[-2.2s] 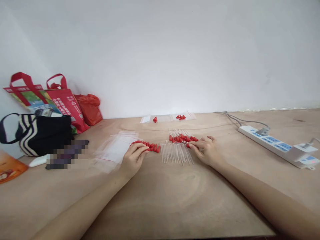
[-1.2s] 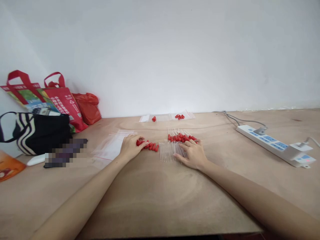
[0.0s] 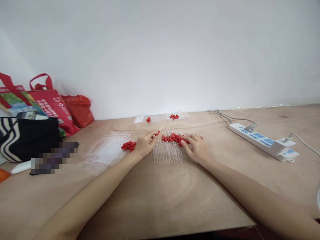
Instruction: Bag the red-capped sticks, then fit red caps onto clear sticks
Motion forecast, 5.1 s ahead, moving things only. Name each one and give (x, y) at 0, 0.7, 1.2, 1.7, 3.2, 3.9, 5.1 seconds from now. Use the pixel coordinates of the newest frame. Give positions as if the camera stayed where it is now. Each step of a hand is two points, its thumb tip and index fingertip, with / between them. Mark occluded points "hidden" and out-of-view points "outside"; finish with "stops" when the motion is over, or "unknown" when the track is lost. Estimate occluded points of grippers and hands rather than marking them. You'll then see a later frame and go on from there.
red cap: (157, 134) (159, 156) (158, 161) (157, 162) hidden hidden hidden
clear stick: (162, 127) (167, 155) (166, 160) (165, 161) hidden hidden hidden
red cap: hidden hidden hidden hidden hidden (155, 150) (146, 158)
clear stick: hidden hidden hidden hidden hidden (166, 147) (177, 153)
left hand: (157, 137)/(159, 135) (154, 160)/(160, 156) (157, 161)/(158, 163) (154, 160)/(156, 162) (172, 137)/(167, 138) (152, 151)/(152, 151) (145, 158)/(147, 161)
right hand: (183, 142)/(181, 139) (170, 156)/(163, 153) (171, 159)/(167, 161) (173, 159)/(171, 160) (181, 144)/(182, 144) (175, 151)/(174, 138) (179, 153)/(177, 156)

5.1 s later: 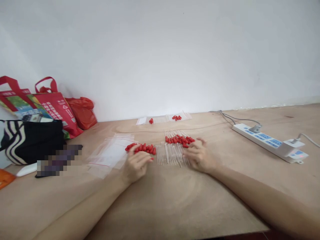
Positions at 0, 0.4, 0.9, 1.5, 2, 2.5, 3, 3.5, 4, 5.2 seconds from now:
red cap: (151, 160) (143, 142) (140, 145) hidden hidden hidden hidden hidden hidden hidden
clear stick: (182, 155) (175, 145) (168, 152) hidden hidden hidden hidden hidden hidden hidden
red cap: hidden hidden hidden hidden hidden (161, 155) (163, 160) (164, 163) (145, 149) (129, 147)
clear stick: hidden hidden hidden hidden hidden (170, 150) (172, 159) (171, 162) (176, 148) hidden
left hand: (151, 160)/(152, 163) (141, 145)/(144, 139) (146, 147)/(144, 147) (157, 146)/(155, 143) (177, 138)/(172, 141) (159, 158)/(158, 157) (165, 164)/(166, 158) (163, 163)/(163, 167) (142, 152)/(145, 149) (137, 144)/(135, 142)
right hand: (184, 155)/(182, 158) (178, 146)/(175, 146) (169, 152)/(170, 153) (188, 142)/(187, 146) (191, 141)/(190, 145) (176, 157)/(172, 145) (173, 159)/(170, 159) (174, 162)/(172, 163) (179, 149)/(177, 149) (185, 144)/(185, 146)

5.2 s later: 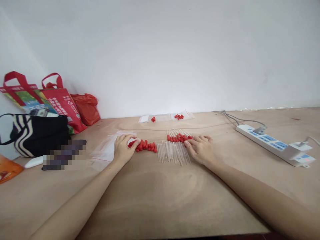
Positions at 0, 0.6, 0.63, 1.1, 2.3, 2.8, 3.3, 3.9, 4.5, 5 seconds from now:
red cap: hidden hidden hidden (166, 142) (144, 157) (158, 145) (156, 137) (149, 139) stops
clear stick: hidden hidden hidden (174, 137) (187, 147) (183, 140) (179, 152) hidden hidden hidden
left hand: (139, 140)/(137, 139) (188, 139)/(186, 137) (188, 139)/(186, 137) (167, 145)/(170, 143) (145, 157)/(147, 159) (156, 150)/(159, 147) (155, 141)/(155, 141) (150, 136)/(148, 136) (171, 137)/(168, 134) (170, 140)/(167, 137)
right hand: (187, 142)/(186, 145) (196, 138)/(195, 144) (196, 138)/(195, 144) (187, 145)/(186, 136) (190, 149)/(187, 149) (190, 144)/(187, 144) (178, 149)/(178, 148) (184, 141)/(185, 142) (194, 136)/(194, 141) (182, 142)/(181, 143)

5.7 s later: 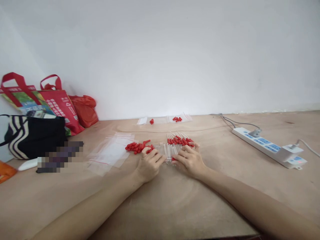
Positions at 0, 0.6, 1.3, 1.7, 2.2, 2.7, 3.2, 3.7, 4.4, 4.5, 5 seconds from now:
red cap: (174, 159) (189, 141) (188, 148) hidden hidden hidden hidden hidden hidden hidden hidden
clear stick: (167, 159) (149, 151) (162, 152) hidden hidden hidden hidden hidden hidden hidden hidden
red cap: hidden hidden hidden hidden (181, 146) (175, 159) (181, 156) (189, 151) hidden hidden hidden
clear stick: hidden hidden hidden hidden (171, 143) (167, 160) (165, 158) (156, 145) hidden hidden hidden
left hand: (163, 159)/(165, 160) (143, 154)/(147, 154) (161, 155)/(163, 156) (166, 158)/(164, 154) (163, 154)/(164, 142) (166, 159)/(167, 160) (159, 158)/(161, 160) (153, 149)/(159, 143) (165, 158)/(166, 151) (165, 158)/(165, 150) (164, 163)/(163, 149)
right hand: (173, 160)/(172, 159) (193, 144)/(189, 142) (191, 151)/(189, 153) (191, 141)/(192, 141) (186, 148)/(185, 147) (176, 160)/(174, 158) (186, 156)/(184, 158) (192, 153)/(190, 152) (191, 145)/(192, 148) (190, 143)/(191, 144) (186, 139)/(188, 143)

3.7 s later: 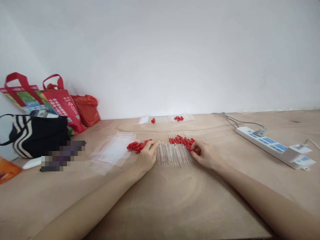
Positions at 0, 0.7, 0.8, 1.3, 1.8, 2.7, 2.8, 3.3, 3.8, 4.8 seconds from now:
red cap: hidden hidden hidden hidden hidden (167, 160) (168, 161) (193, 147) (193, 147) hidden
clear stick: hidden hidden hidden hidden hidden (157, 160) (159, 161) (145, 157) (157, 142) hidden
left hand: (155, 148)/(160, 142) (166, 157)/(167, 150) (166, 157)/(167, 150) (165, 162)/(165, 148) (164, 163)/(162, 144) (153, 160)/(154, 162) (155, 161)/(156, 163) (144, 159)/(147, 162) (152, 148)/(156, 145) (168, 167)/(163, 146)
right hand: (194, 152)/(192, 152) (193, 144)/(194, 147) (191, 142)/(193, 144) (188, 139)/(190, 142) (196, 141)/(195, 144) (174, 164)/(173, 154) (171, 166)/(169, 157) (190, 151)/(188, 153) (194, 145)/(195, 146) (195, 138)/(195, 142)

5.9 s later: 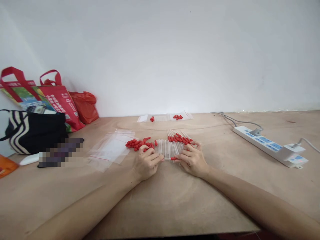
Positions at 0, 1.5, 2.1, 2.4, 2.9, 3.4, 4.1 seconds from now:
red cap: (174, 159) (196, 143) hidden hidden hidden hidden hidden
clear stick: (166, 159) (160, 147) hidden hidden hidden hidden hidden
red cap: hidden hidden hidden hidden (190, 140) (173, 159) (195, 136)
clear stick: hidden hidden hidden hidden hidden (166, 159) (155, 148)
left hand: (163, 157)/(163, 159) (164, 151)/(163, 147) (183, 169)/(177, 147) (182, 160)/(176, 143) (172, 153)/(169, 140) (163, 158)/(163, 159) (150, 153)/(155, 150)
right hand: (176, 159)/(175, 159) (196, 145)/(197, 146) (195, 138)/(197, 138) (192, 139)/(195, 143) (190, 140)/(191, 142) (174, 160)/(173, 158) (196, 139)/(193, 139)

